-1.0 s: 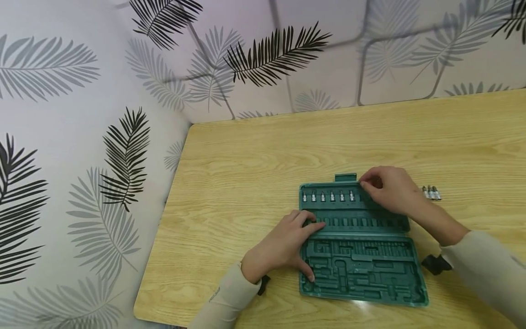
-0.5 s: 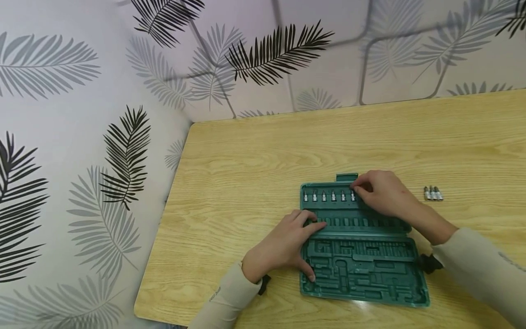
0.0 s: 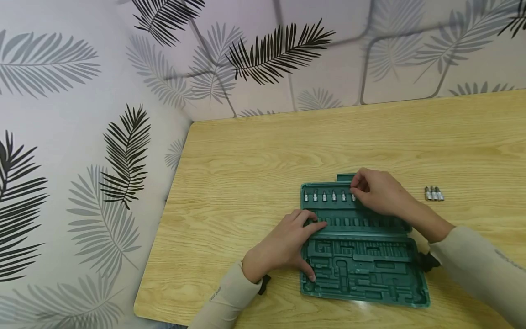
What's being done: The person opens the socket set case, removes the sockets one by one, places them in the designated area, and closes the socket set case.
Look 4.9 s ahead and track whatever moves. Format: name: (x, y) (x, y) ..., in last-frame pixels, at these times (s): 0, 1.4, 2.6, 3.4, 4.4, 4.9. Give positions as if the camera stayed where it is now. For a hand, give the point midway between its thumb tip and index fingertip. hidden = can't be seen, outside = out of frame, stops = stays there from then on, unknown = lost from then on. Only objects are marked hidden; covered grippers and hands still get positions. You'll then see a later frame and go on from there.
silver bit socket: (353, 196) hidden (445, 192) stops
right hand: (346, 189) (383, 173) (433, 183) stops

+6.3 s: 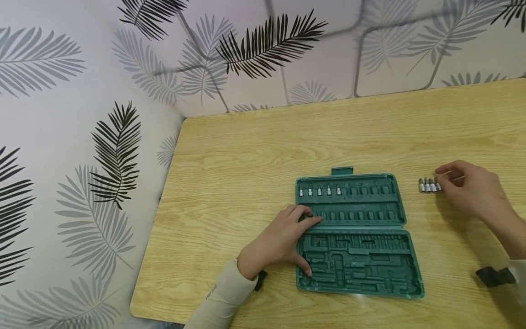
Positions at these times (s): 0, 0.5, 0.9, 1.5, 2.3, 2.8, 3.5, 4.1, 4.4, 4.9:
silver bit socket: (339, 190) (339, 190) (339, 190) (339, 190) (338, 190) (371, 164) (443, 166) (453, 184) stops
right hand: (427, 175) (429, 174) (427, 172) (338, 186) (333, 188) (361, 165) (430, 165) (437, 174) stops

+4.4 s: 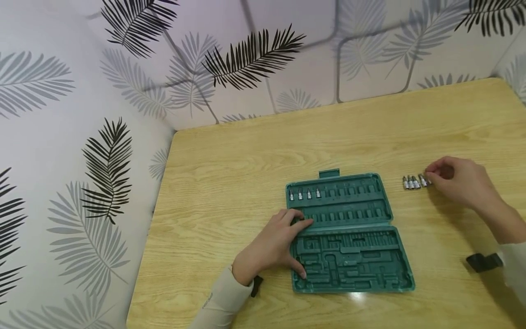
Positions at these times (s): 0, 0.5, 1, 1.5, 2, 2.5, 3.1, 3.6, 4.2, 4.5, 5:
silver bit socket: (428, 181) (428, 181) (441, 172) (441, 172) (441, 172) (441, 172) (441, 172) (442, 167) (428, 179) stops
silver bit socket: (318, 194) (318, 194) (318, 194) (318, 194) (322, 194) (402, 147) hidden hidden hidden hidden (429, 179)
right hand: (416, 172) (417, 169) (359, 174) (317, 191) (318, 190) (391, 149) (435, 158) (426, 168) (419, 170) stops

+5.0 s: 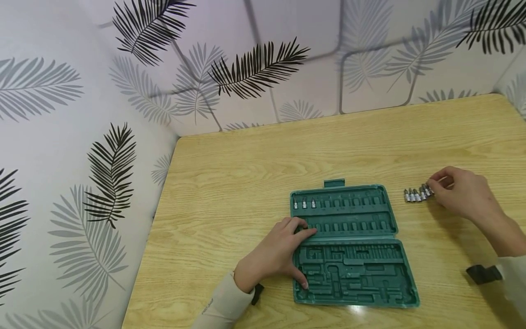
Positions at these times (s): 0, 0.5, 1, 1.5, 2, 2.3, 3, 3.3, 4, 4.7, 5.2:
silver bit socket: (313, 204) (313, 204) (313, 204) (313, 204) (312, 207) (311, 207) (353, 192) (414, 173) (434, 189) stops
right hand: (420, 181) (409, 179) (327, 210) (312, 204) (309, 201) (307, 202) (347, 183) (402, 162) (423, 180) (423, 181) (415, 176)

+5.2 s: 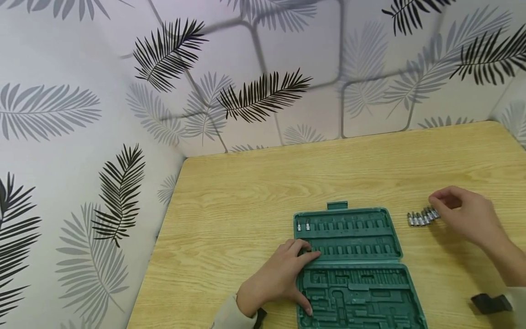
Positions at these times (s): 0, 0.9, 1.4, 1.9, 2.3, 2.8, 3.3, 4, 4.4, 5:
silver bit socket: (308, 227) (308, 227) (308, 227) (308, 227) (306, 223) (307, 224) (330, 204) (395, 192) (422, 195) (441, 207)
right hand: (418, 197) (334, 203) (309, 209) (305, 216) (302, 217) (302, 219) (326, 199) (385, 191) (409, 193) (428, 198)

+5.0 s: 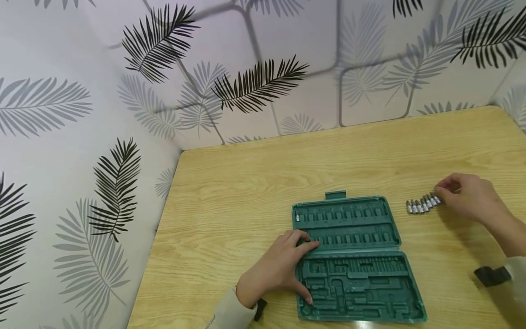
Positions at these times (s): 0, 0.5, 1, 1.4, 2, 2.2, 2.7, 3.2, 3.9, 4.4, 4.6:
silver bit socket: (298, 218) (298, 218) (298, 218) (298, 218) (298, 218) (298, 218) (298, 218) (298, 218) (295, 216) (297, 208) (307, 198)
right hand: (426, 187) (430, 188) (419, 182) (384, 186) (339, 191) (324, 193) (301, 201) (296, 207) (293, 212) (296, 204) (305, 195)

